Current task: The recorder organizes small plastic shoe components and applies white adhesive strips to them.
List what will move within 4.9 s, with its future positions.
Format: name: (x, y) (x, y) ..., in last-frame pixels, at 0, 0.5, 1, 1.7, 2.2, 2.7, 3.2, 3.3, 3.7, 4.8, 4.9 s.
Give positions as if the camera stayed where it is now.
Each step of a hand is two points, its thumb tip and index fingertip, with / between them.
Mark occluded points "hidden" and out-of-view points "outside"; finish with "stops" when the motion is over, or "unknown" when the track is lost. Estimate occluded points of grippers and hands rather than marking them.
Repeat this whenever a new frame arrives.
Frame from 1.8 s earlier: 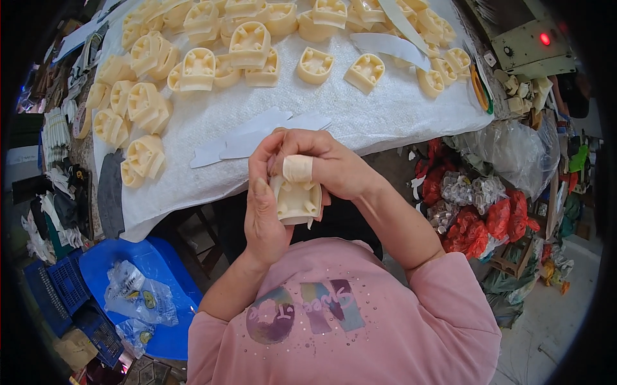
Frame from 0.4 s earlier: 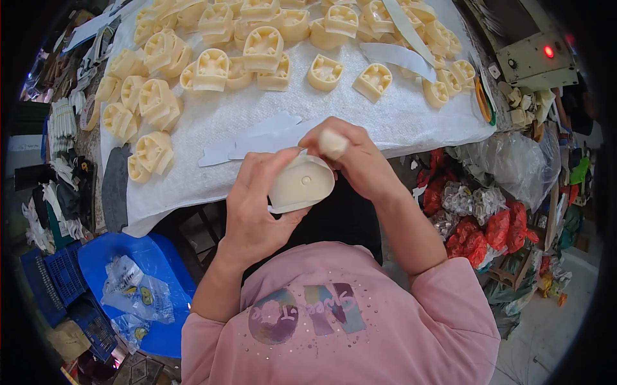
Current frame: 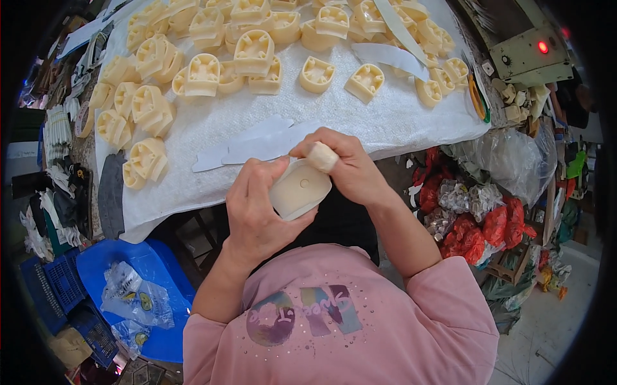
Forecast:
cream plastic heel with white covering: (300, 189) (283, 171) (223, 174) (190, 186) (219, 175) (126, 263) hidden hidden hidden hidden hidden
white adhesive strip with pale green face: (270, 146) (270, 146) (270, 146) (270, 146) (270, 146) (270, 146) (239, 154) (242, 153) (244, 152) (403, 87) (430, 81)
left hand: (303, 199)/(286, 163) (297, 172)/(259, 153) (186, 176)/(256, 159) (174, 189)/(204, 164) (195, 182)/(228, 151) (126, 270)/(123, 251) (149, 264)/(143, 267) (129, 264)/(121, 264) (179, 204)/(176, 192) (272, 176)/(278, 156) (266, 174)/(269, 148)
right hand: (303, 151)/(294, 158) (302, 158)/(289, 142) (298, 171)/(291, 125) (274, 183)/(261, 163) (249, 203)/(242, 201) (294, 145)/(284, 132) (282, 161)/(277, 149) (282, 158)/(280, 148) (280, 171)/(278, 161) (428, 91)/(424, 81) (442, 95)/(442, 87)

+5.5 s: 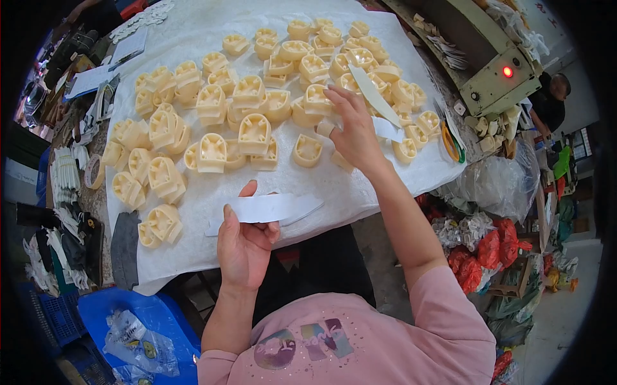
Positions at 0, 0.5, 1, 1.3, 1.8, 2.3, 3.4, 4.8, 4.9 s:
cream plastic shoe heel: (318, 99) (341, 90) (277, 236) (275, 244) (275, 239) (272, 223) (275, 239) (284, 256) (286, 249)
white adhesive strip: (268, 208) (250, 212) (234, 229) (235, 234) (233, 242) (250, 224) (267, 234) (303, 228) (302, 227)
left hand: (229, 206)/(253, 183) (231, 214)/(252, 192) (234, 232)/(256, 206) (233, 237)/(256, 211) (235, 248)/(254, 214) (242, 234)/(245, 220) (260, 244)/(259, 235) (282, 271)/(276, 270) (282, 267)/(280, 265)
right hand: (333, 123)/(324, 95) (358, 94)/(353, 77) (291, 233)/(287, 223) (288, 234)/(282, 230) (290, 227)/(282, 222) (296, 232)/(277, 218) (294, 244)/(280, 227) (324, 219)/(305, 218) (328, 221)/(309, 218)

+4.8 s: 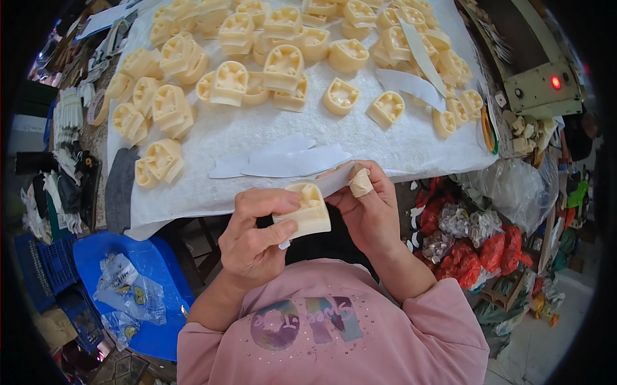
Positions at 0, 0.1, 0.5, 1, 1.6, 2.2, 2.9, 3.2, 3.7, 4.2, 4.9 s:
cream plastic shoe heel: (304, 210) (306, 202) (307, 190) (320, 203) (319, 192) (331, 203) (317, 203) (307, 201) (312, 209) (294, 193) (300, 185)
white adhesive strip: (330, 181) (330, 179) (321, 177) (335, 202) (322, 213) (332, 221) (301, 216) (301, 178) (291, 177) (282, 176) (300, 181)
left hand: (297, 228)/(292, 226) (296, 222)/(297, 221) (310, 208)/(313, 203) (314, 216)/(302, 215) (308, 190)/(301, 178) (320, 197)/(312, 189) (294, 197)/(297, 145) (305, 196)/(303, 157) (290, 193)/(288, 148) (278, 186)/(277, 154) (310, 230)/(278, 151)
right hand: (355, 175)/(333, 170) (360, 178)/(338, 170) (342, 184)/(320, 173) (332, 193)/(312, 170) (332, 180)/(329, 166) (335, 179)/(338, 172) (324, 221)/(326, 160) (315, 219)/(322, 162) (303, 196)/(292, 193) (312, 195)/(294, 168) (310, 189)/(319, 142)

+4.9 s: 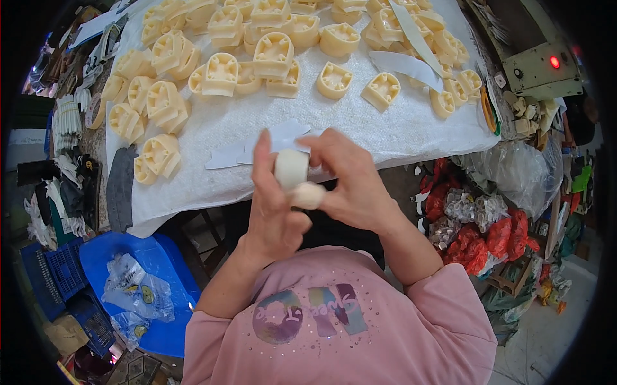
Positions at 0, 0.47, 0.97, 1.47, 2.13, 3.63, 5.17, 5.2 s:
cream plastic shoe heel: (292, 171) (299, 181) (306, 179) (291, 159) (332, 168) (312, 197) hidden hidden
white adhesive strip: (291, 167) (295, 200) (309, 199) (292, 137) (315, 168) (310, 209) hidden hidden
left hand: (303, 216)/(268, 139) (306, 196)/(295, 147) (312, 182)/(295, 148) (298, 158)/(271, 135) (283, 183)/(300, 170) (300, 203)/(309, 197) (154, 269)/(152, 267) (158, 275)/(157, 273)
right hand: (303, 175)/(309, 128) (317, 148)/(304, 154) (319, 153)/(303, 151) (300, 164)/(300, 128) (340, 149)/(323, 138) (333, 203)/(321, 187) (266, 304)/(235, 298) (252, 287)/(222, 278)

